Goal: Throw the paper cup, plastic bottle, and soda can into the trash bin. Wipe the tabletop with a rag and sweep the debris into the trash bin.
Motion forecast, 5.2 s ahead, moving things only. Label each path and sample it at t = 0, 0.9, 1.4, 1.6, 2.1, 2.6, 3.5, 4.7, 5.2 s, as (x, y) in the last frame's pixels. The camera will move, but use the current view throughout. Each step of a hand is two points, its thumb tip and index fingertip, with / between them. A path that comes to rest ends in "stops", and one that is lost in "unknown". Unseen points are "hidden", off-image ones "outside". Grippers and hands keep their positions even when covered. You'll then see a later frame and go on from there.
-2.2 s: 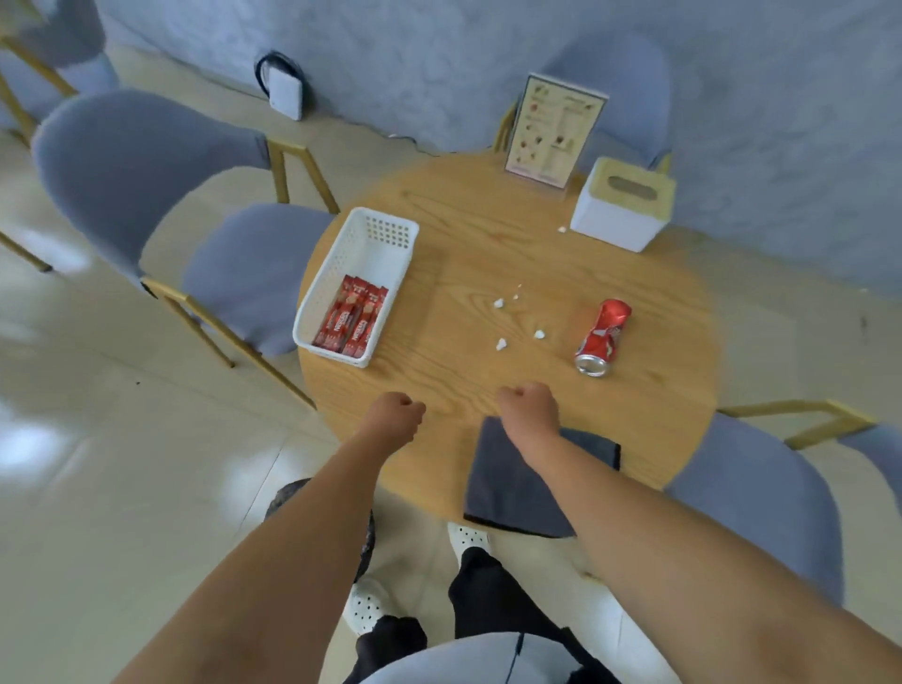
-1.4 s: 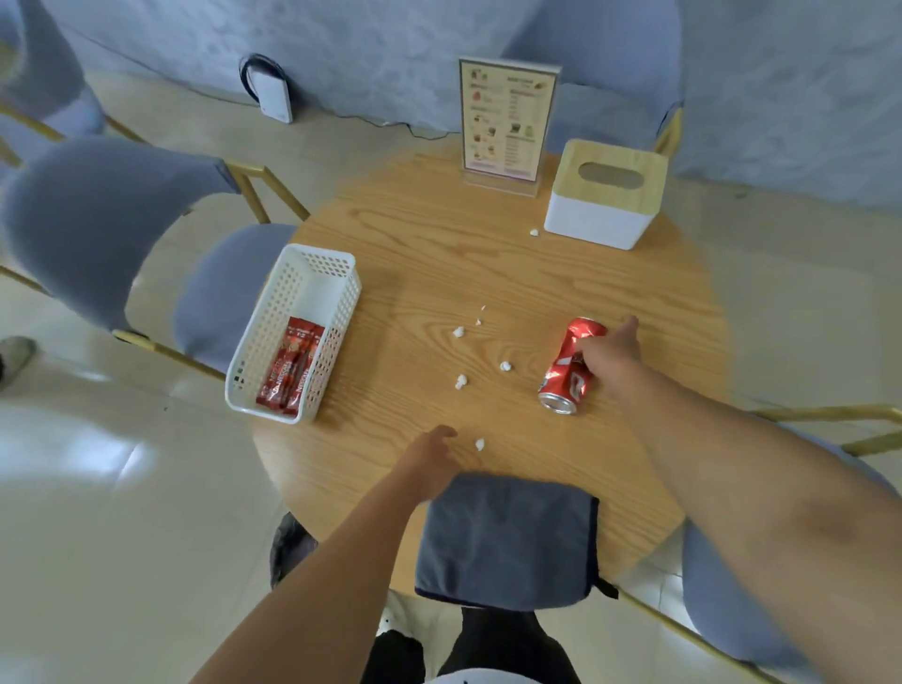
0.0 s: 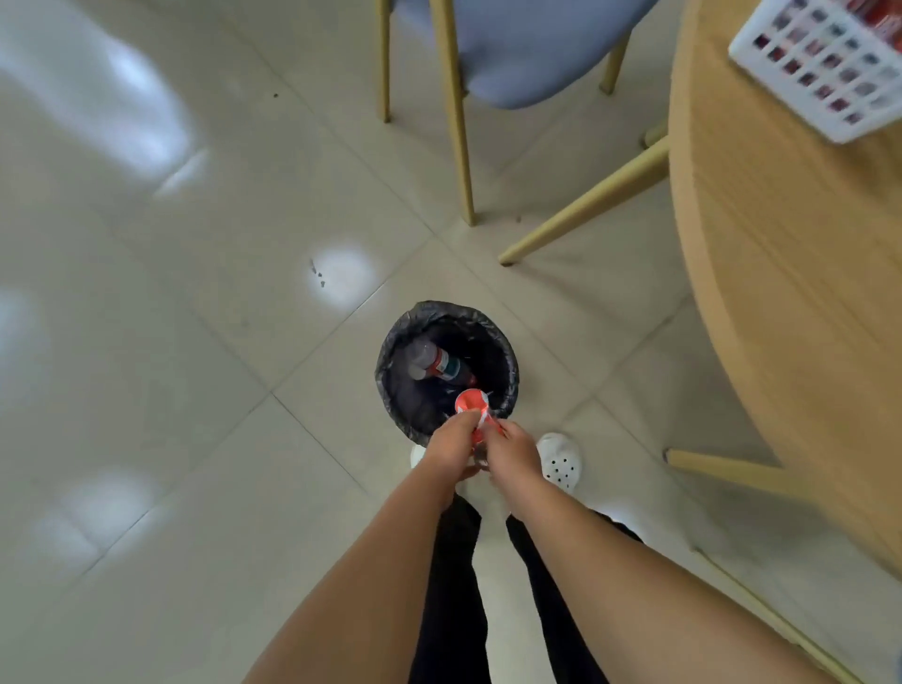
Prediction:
red soda can: (474, 413) (470, 357) (470, 357) (470, 357) (470, 357) hidden hidden hidden hidden
left hand: (484, 419)/(495, 430) (491, 424)/(492, 422) (647, 421)/(650, 389) (870, 443)/(871, 413) outside outside outside outside outside
right hand: (482, 416)/(473, 428) (544, 442)/(548, 446) (832, 481)/(839, 488) outside outside outside outside outside outside

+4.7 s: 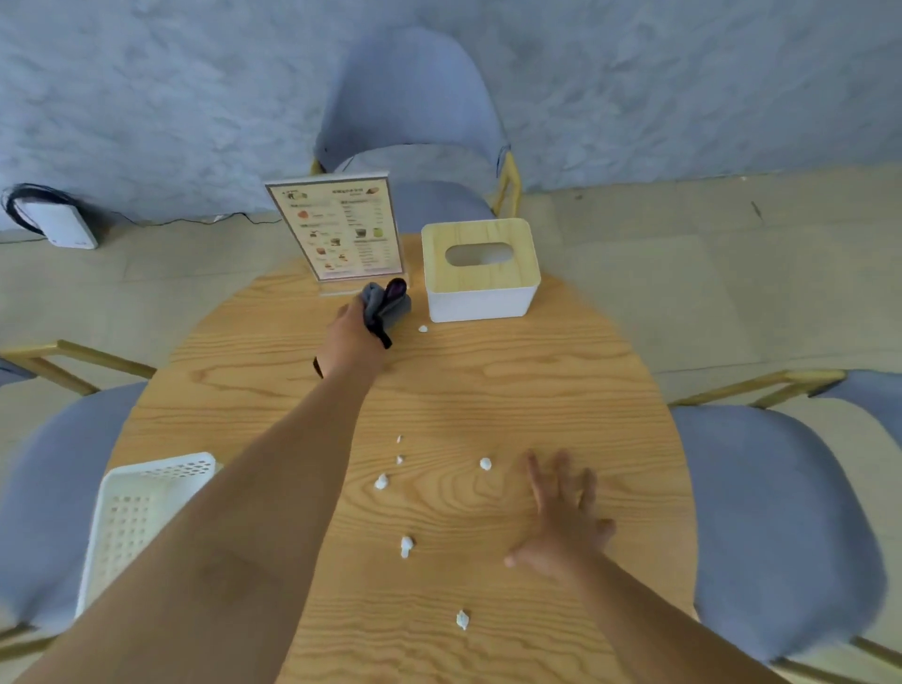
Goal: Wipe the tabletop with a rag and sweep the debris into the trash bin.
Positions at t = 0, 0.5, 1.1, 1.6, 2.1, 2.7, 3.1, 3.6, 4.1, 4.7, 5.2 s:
gray and purple rag: (381, 310) (424, 367) (464, 492) (527, 527) (389, 556) outside (500, 650) outside outside outside outside
white paper scraps: (426, 508) (426, 508) (435, 555) (410, 552) (446, 582) (479, 642) (437, 641) stops
left hand: (369, 335)/(369, 308) (411, 382)/(430, 352) (432, 487)/(458, 480) (518, 535)/(540, 517) (386, 565)/(409, 540) outside/(453, 660) (478, 624)/(488, 604) outside/(472, 670) outside outside outside
right hand: (504, 559)/(538, 447) (507, 559)/(539, 447) (525, 481)/(524, 427) (553, 554)/(558, 561) (417, 566)/(400, 556) (484, 654)/outside (539, 620)/(541, 635) outside outside outside outside

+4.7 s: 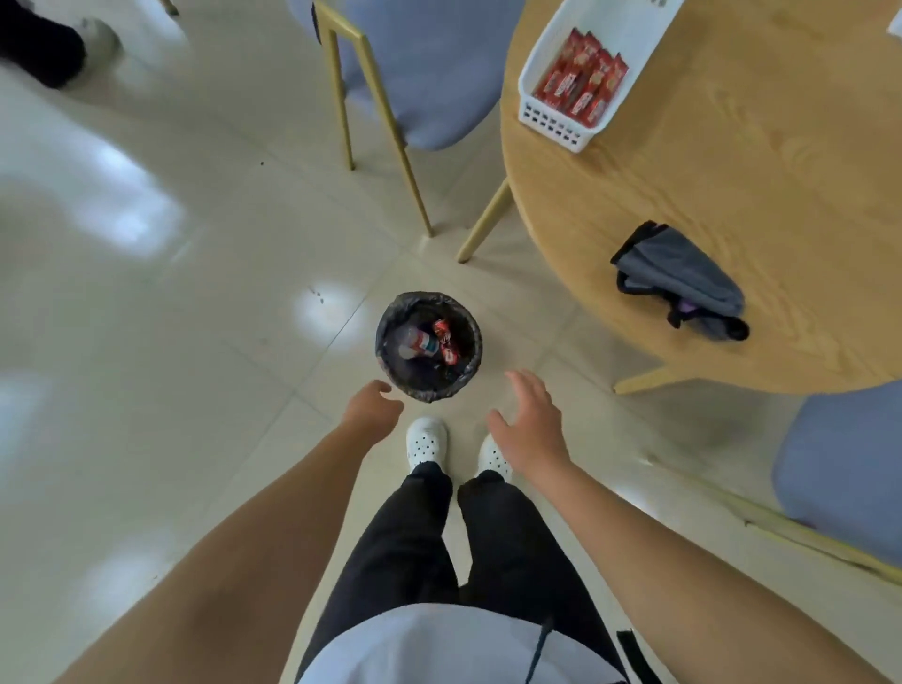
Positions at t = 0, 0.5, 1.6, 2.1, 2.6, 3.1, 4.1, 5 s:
red soda can: (445, 341) (445, 341) (459, 416) (522, 388) (599, 369) (613, 370) (599, 375) (599, 386)
gray and purple rag: (679, 279) (679, 279) (679, 279) (658, 274) (687, 248) (613, 306) (719, 260) (727, 328)
trash bin with black liner: (428, 346) (428, 346) (447, 406) (516, 383) (593, 369) (605, 365) (602, 370) (608, 378)
left hand: (397, 403)/(391, 391) (397, 383)/(376, 379) (381, 415)/(382, 408) (447, 396)/(448, 390) (517, 396)/(523, 386) (538, 389)/(550, 382) (530, 397)/(541, 393) (536, 402)/(549, 392)
right hand: (496, 412)/(506, 373) (464, 374)/(483, 366) (584, 375)/(579, 371) (666, 309)/(688, 258) (716, 267)/(707, 260) (647, 324)/(633, 312) (742, 282)/(733, 282) (722, 333)/(692, 341)

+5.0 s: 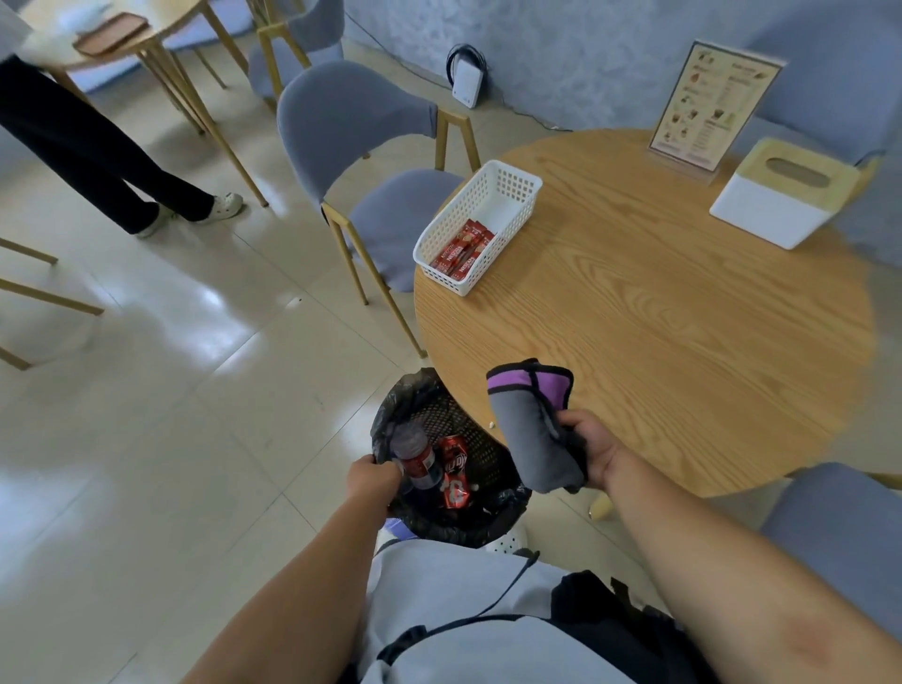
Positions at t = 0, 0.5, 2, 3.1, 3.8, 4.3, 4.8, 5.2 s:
red soda can: (452, 472) (435, 460) (391, 459) (352, 417) hidden hidden hidden hidden
gray and purple rag: (534, 424) (504, 462) (442, 479) (421, 496) (451, 407) (595, 347) (584, 418) (596, 426)
trash bin with black liner: (448, 463) (411, 455) (375, 455) (390, 436) stops
left hand: (391, 479)/(401, 471) (362, 480)/(370, 469) (343, 492)/(347, 483) (376, 499)/(382, 467) (390, 391)/(393, 386) (538, 320)/(548, 282) (561, 395)/(559, 351) (551, 389)/(567, 358)
right hand: (537, 429)/(523, 437) (500, 474)/(496, 463) (441, 475)/(439, 472) (404, 485)/(410, 491) (437, 405)/(446, 405) (622, 372)/(610, 355) (647, 410)/(647, 418) (662, 421)/(669, 427)

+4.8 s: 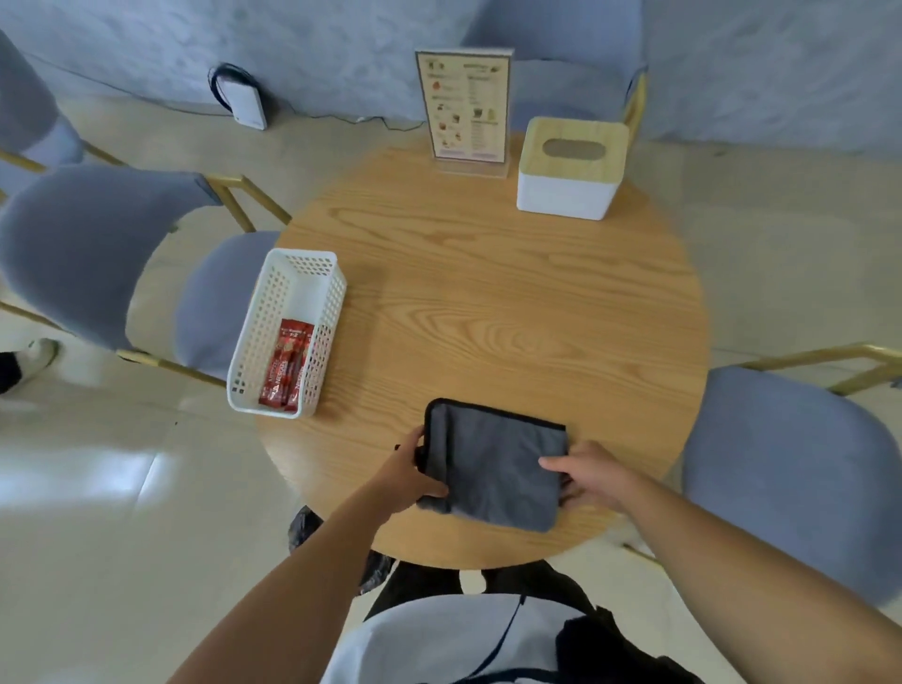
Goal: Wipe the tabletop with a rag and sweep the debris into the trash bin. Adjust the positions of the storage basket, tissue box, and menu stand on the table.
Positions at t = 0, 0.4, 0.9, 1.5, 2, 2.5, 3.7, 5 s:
gray and purple rag: (493, 464) (508, 466) (512, 489) stops
white tissue box with wooden lid: (571, 168) (571, 168) (571, 168) (571, 168) (571, 168) (571, 168) (435, 300) (365, 322)
acrylic menu stand: (467, 109) (467, 109) (467, 109) (467, 109) (467, 109) (467, 109) (421, 160) (323, 193)
left hand: (448, 494)/(432, 432) (437, 490)/(444, 435) (416, 458)/(428, 437) (482, 492)/(504, 451) (472, 480)/(505, 443) (484, 283)/(489, 256) (389, 93)/(395, 94) (418, 200)/(436, 196)
right hand: (536, 463)/(541, 464) (552, 472)/(563, 466) (549, 504)/(564, 518) (537, 486)/(544, 490) (531, 484)/(538, 497) (545, 363)/(600, 309) (417, 291)/(443, 288) (492, 347)/(496, 352)

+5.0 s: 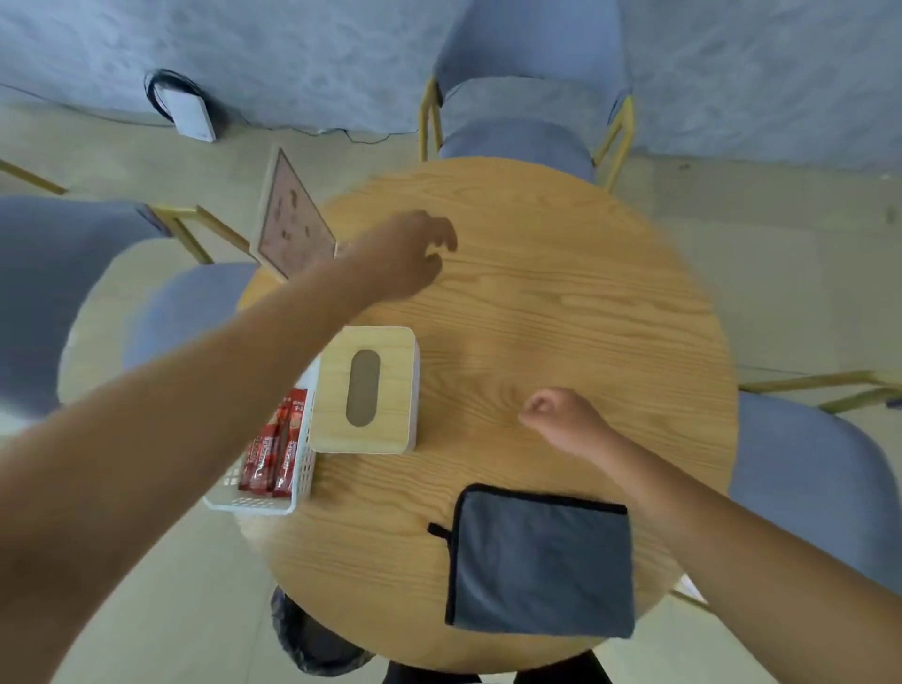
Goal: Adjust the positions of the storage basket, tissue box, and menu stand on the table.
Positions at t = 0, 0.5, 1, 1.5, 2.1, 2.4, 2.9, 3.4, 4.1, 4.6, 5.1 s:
gray and purple rag: (541, 563) (535, 586) (613, 394) (598, 427) (635, 312) (631, 235) (647, 296) (632, 466) (526, 580) (553, 374) (538, 206)
left hand: (430, 257)/(449, 250) (528, 561)/(530, 512) (596, 393)/(616, 369) (603, 495)/(619, 433) (644, 336)/(653, 290) (641, 263)/(648, 225) (666, 333)/(669, 285) (639, 533)/(657, 477) outside/(532, 617) (566, 389)/(560, 349) (544, 208)/(539, 182)
right hand: (517, 415)/(520, 418) (599, 567)/(609, 547) (665, 418)/(661, 415) (620, 508)/(642, 456) (656, 336)/(674, 305) (653, 264)/(672, 233) (684, 339)/(693, 300) (670, 542)/(680, 494) outside/(567, 607) (575, 387)/(584, 354) (554, 203)/(560, 177)

